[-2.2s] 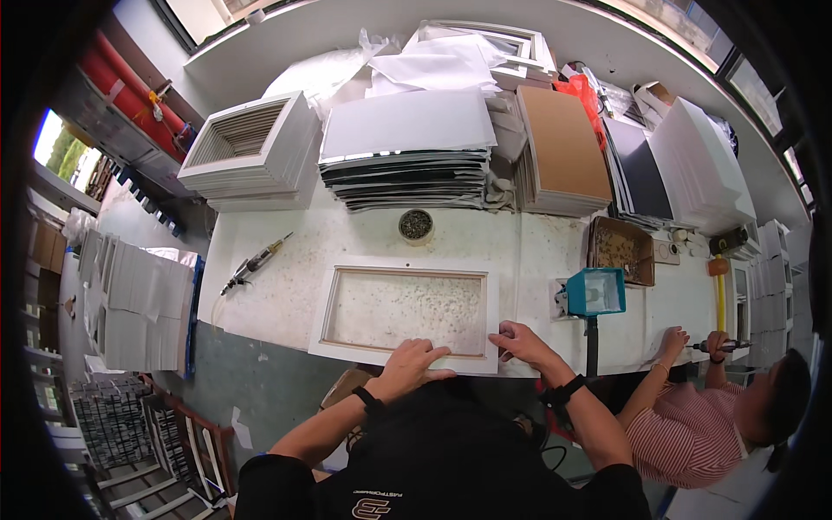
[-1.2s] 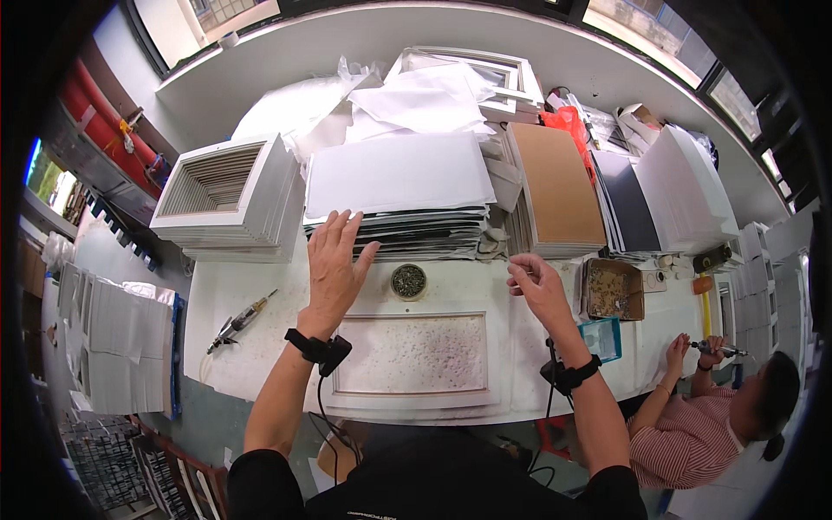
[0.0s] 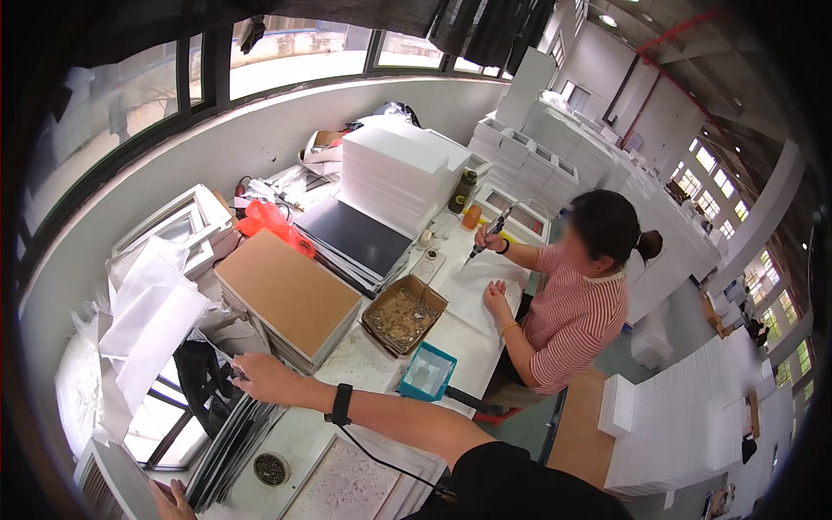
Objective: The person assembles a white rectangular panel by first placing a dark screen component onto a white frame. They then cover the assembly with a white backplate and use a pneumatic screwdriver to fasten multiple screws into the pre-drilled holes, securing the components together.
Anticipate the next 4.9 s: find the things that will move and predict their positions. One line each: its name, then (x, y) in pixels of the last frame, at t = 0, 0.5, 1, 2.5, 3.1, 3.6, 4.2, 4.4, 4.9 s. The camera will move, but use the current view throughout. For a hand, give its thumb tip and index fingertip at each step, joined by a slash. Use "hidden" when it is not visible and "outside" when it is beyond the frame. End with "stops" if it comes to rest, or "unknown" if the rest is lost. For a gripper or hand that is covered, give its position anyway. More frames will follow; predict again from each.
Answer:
white rectangular frame: (348, 489) (348, 489) (348, 489) (348, 489) (348, 489) (342, 501) (338, 501) (339, 507) (325, 509)
dark-backed mirror panel: (189, 403) (185, 407) (186, 406) outside (340, 500) (339, 498) (337, 495) (337, 503) (333, 507)
left hand: (171, 483)/(153, 480) (195, 480)/(160, 480) (205, 480)/(160, 479) outside outside outside outside outside (346, 514)/(317, 500)
right hand: (236, 383)/(241, 371) (241, 347)/(244, 353) (242, 352)/(245, 345) (326, 455)/(316, 443) (357, 441)/(356, 443) unknown

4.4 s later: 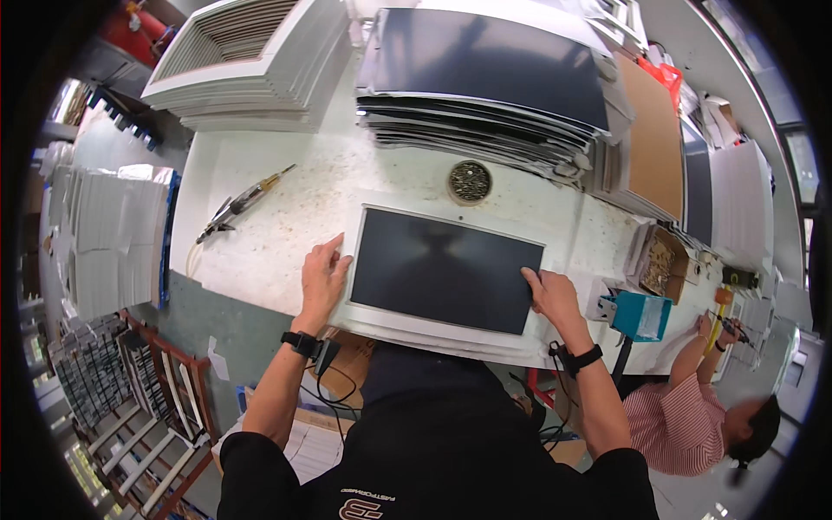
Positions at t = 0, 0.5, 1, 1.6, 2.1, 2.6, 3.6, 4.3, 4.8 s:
dark-backed mirror panel: (445, 272) (445, 270) (443, 268) (436, 255) stops
teal glue roller: (638, 316) (638, 316) (638, 316) (630, 313) (647, 321) (570, 285) (440, 230) (551, 289) (436, 257)
left hand: (347, 261)/(341, 237) (447, 289)/(458, 251) (479, 286)/(493, 250) (574, 318)/(589, 277) (584, 316)/(596, 280) (432, 298)/(434, 275) (359, 253)/(335, 227) (358, 249)/(333, 225) (328, 257)/(319, 227)
right hand: (525, 269)/(539, 293) (521, 276)/(535, 294) (536, 314)/(534, 322) (608, 346)/(621, 345) (628, 346)/(631, 345) (586, 316)/(593, 315) (472, 259)/(482, 244) (561, 319)/(570, 317) (463, 286)/(471, 272)

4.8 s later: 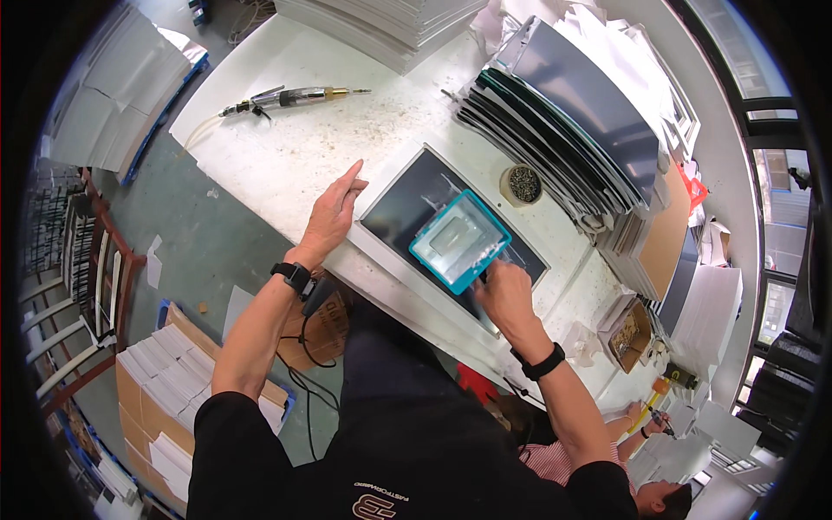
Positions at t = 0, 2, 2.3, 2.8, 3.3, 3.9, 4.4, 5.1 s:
teal glue roller: (459, 242) (504, 241) (543, 306) (466, 251) (516, 304) (486, 228) (541, 272) (610, 366)
left hand: (353, 195)/(361, 161) (373, 207)/(379, 178) (371, 206)/(378, 176) (368, 205)/(377, 177) (362, 204)/(372, 175) (363, 205)/(372, 177) (356, 200)/(366, 175) (350, 195)/(357, 170)
right hand: (474, 279)/(487, 269) (509, 273)/(520, 272) (546, 336)/(551, 340) (475, 286)/(488, 280) (519, 337)/(528, 337) (497, 267)/(509, 260) (535, 314)/(542, 307) (584, 378)/(590, 380)

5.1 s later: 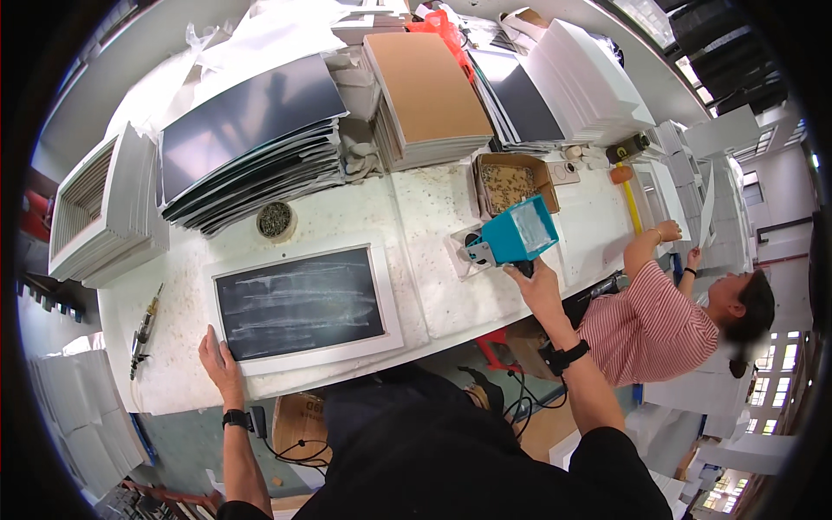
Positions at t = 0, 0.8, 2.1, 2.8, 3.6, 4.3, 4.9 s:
teal glue roller: (516, 234) (493, 241) stops
white and brown backplate: (425, 87) (425, 87) (435, 65) (353, 119) (322, 330) (336, 288) (302, 300)
left hand: (221, 345)/(209, 327) (272, 321)/(250, 288) (432, 169)/(424, 135) (168, 304)/(216, 268) (227, 362)/(226, 340) (220, 367)/(213, 348) (231, 368)/(225, 353)
right hand: (507, 268)/(522, 260) (539, 261)/(546, 251) (496, 81)/(494, 84) (524, 243)/(521, 223) (428, 321)/(432, 308) (423, 290)/(433, 259) (401, 272)/(410, 243)

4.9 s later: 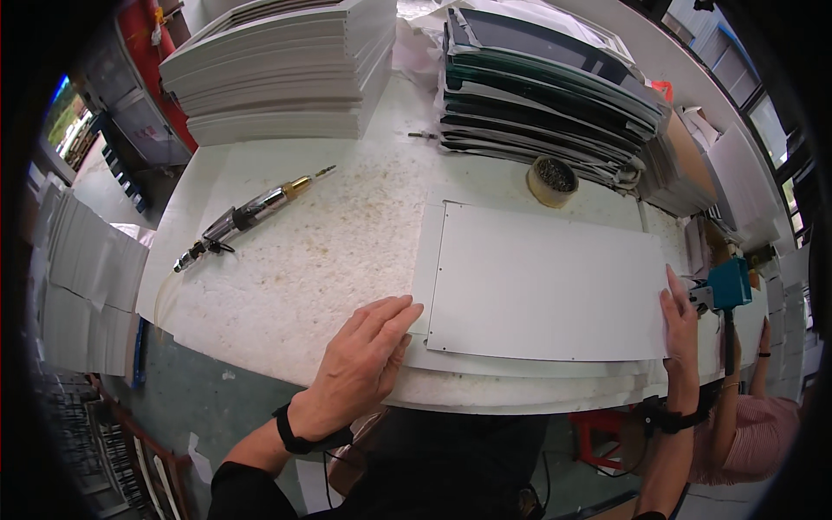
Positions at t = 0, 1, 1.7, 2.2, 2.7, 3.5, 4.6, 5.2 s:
white and brown backplate: (556, 285) (550, 286) (548, 288) (547, 289) (521, 289) (517, 290) (520, 289) (528, 293)
left hand: (400, 338)/(418, 307) (407, 371)/(433, 340) (405, 373)/(427, 344) (403, 367)/(421, 340) (374, 375)/(396, 352) (397, 340)/(389, 287) (390, 339)/(421, 262) (361, 343)/(409, 253)
right hand: (663, 292)/(665, 269) (658, 290)/(660, 269) (658, 291)/(660, 270) (658, 292)/(660, 273) (637, 302)/(639, 279) (642, 295)/(645, 274) (625, 294)/(633, 268) (605, 301)/(620, 275)

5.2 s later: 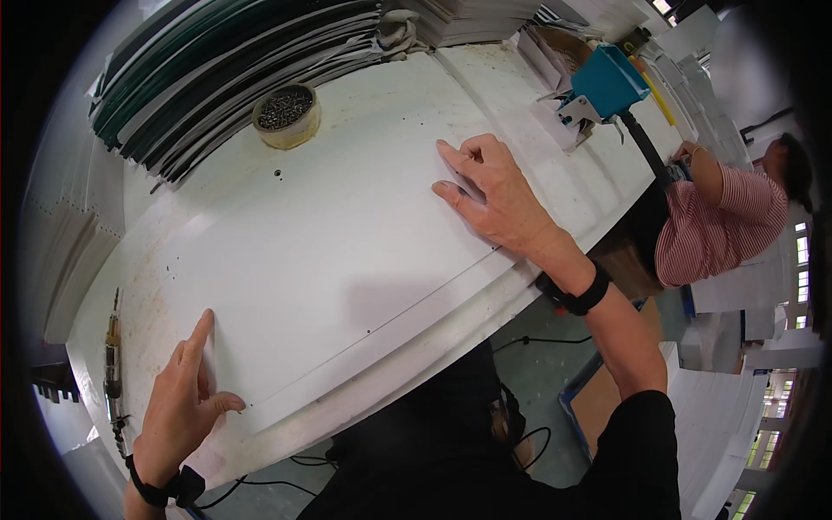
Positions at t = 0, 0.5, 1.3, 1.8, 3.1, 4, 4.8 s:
white rectangular frame: (331, 266) (331, 266) (331, 266) (331, 266) (322, 272) (325, 323) (309, 362)
white and brown backplate: (331, 260) (325, 249) (329, 221) (397, 241) (321, 269) (325, 322) (309, 362)
left hand: (239, 416)/(206, 313) (259, 365)/(247, 262) (393, 227)/(401, 149) (399, 220)/(390, 147) (394, 247)/(360, 167) (372, 396)/(311, 411) (420, 446)/(410, 426)
right hand: (443, 193)/(444, 152) (442, 200)/(449, 152) (436, 227)/(441, 173) (415, 199)/(402, 157) (432, 227)/(412, 162) (461, 267)/(461, 218) (427, 388)/(431, 389)

